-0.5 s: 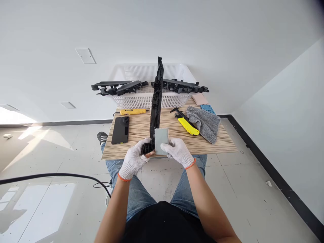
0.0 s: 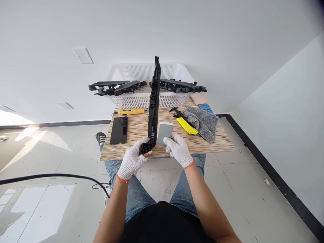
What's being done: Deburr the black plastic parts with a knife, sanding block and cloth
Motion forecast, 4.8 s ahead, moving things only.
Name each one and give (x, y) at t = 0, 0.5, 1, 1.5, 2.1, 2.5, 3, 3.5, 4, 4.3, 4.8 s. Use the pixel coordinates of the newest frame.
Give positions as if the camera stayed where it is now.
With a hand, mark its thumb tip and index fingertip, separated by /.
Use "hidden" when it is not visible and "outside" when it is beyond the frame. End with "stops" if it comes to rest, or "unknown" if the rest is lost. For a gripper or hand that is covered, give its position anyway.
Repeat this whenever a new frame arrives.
gray and white sanding block: (165, 134) (168, 138) (167, 133) (163, 138) (169, 130) (160, 138) (166, 133) (170, 130) (162, 138) (168, 130) (170, 132)
right hand: (165, 139)/(165, 139) (167, 139)/(165, 137) (165, 138)/(163, 136) (163, 139)/(160, 136) (163, 138)/(171, 123) (160, 138)/(165, 145) (165, 134)/(172, 142) (172, 137)/(168, 134) (162, 139)/(161, 139) (163, 138)/(171, 123) (169, 132)/(169, 137)

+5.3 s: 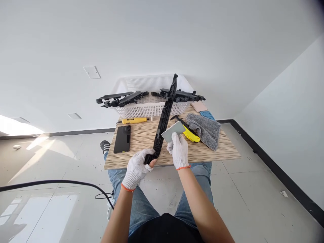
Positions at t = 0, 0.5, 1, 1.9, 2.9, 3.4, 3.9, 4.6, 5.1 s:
long black plastic part: (165, 119) (164, 118) (163, 117) (164, 118) (146, 124) (145, 123) (148, 123) (153, 126) (156, 127)
gray and white sanding block: (173, 131) (175, 136) (164, 139) (167, 138) (167, 136) (168, 137) (167, 138) (175, 133) (169, 135)
left hand: (153, 159)/(153, 153) (153, 159)/(153, 154) (153, 158)/(153, 154) (153, 158)/(152, 154) (157, 156)/(152, 154) (155, 149)/(151, 147) (154, 153)/(150, 150) (157, 154)/(150, 147) (157, 157)/(154, 139)
right hand: (170, 132)/(171, 139) (177, 136)/(177, 132) (166, 139)/(166, 138) (169, 139)/(170, 137) (167, 139)/(167, 138) (166, 141)/(167, 137) (169, 140)/(172, 130) (179, 137)/(180, 134) (170, 138)/(172, 138)

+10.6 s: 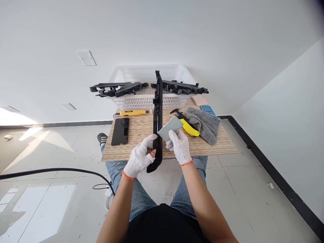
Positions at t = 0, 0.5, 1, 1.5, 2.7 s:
long black plastic part: (158, 119) (158, 119) (158, 119) (158, 119) (147, 124)
gray and white sanding block: (170, 128) (172, 128) (171, 128) (169, 133) (158, 135)
left hand: (155, 150)/(155, 137) (154, 150)/(156, 137) (155, 149)/(155, 136) (152, 148)/(155, 136) (147, 148)/(150, 138)
right hand: (169, 130)/(170, 136) (170, 128)/(171, 134) (170, 128)/(170, 134) (167, 134)/(169, 136) (154, 145)/(158, 134)

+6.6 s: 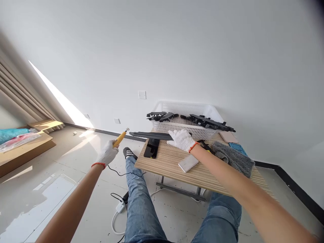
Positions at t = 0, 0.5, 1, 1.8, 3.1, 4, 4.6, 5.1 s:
long black plastic part: (161, 136) (162, 135) (162, 133) (161, 133) (169, 134) (173, 139) (176, 143) (176, 142)
yellow corded rotary tool: (119, 139) (127, 137) (128, 136) (141, 140) (150, 140) (143, 139) (168, 148) (183, 158)
left hand: (117, 146)/(115, 141) (125, 144)/(122, 139) (126, 144)/(124, 139) (136, 149)/(137, 141) (146, 149)/(147, 141) (140, 145)/(140, 140) (161, 154)/(163, 147) (173, 163)/(176, 156)
right hand: (166, 142)/(170, 132) (166, 141)/(170, 134) (162, 138)/(169, 134) (162, 137)/(170, 133) (174, 140)/(177, 128) (187, 148)/(188, 142) (204, 153)/(200, 143) (201, 151)/(197, 149)

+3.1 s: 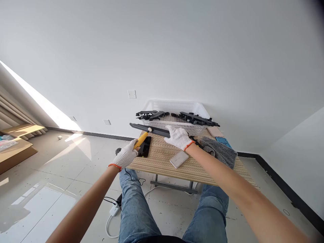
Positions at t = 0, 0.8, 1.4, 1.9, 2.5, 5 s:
long black plastic part: (160, 132) (164, 137) (167, 141) (167, 140) (165, 138) (209, 164)
yellow corded rotary tool: (141, 139) (134, 139) (158, 146) (172, 155) (161, 151) (140, 134)
left hand: (137, 149)/(138, 140) (132, 145)/(132, 140) (153, 153)/(155, 146) (165, 161)/(168, 154) (157, 155)/(159, 149) (134, 136)/(137, 133)
right hand: (165, 138)/(167, 126) (178, 145)/(179, 139) (194, 148)/(190, 139) (191, 147)/(187, 145) (188, 144)/(185, 141) (229, 192)/(229, 186)

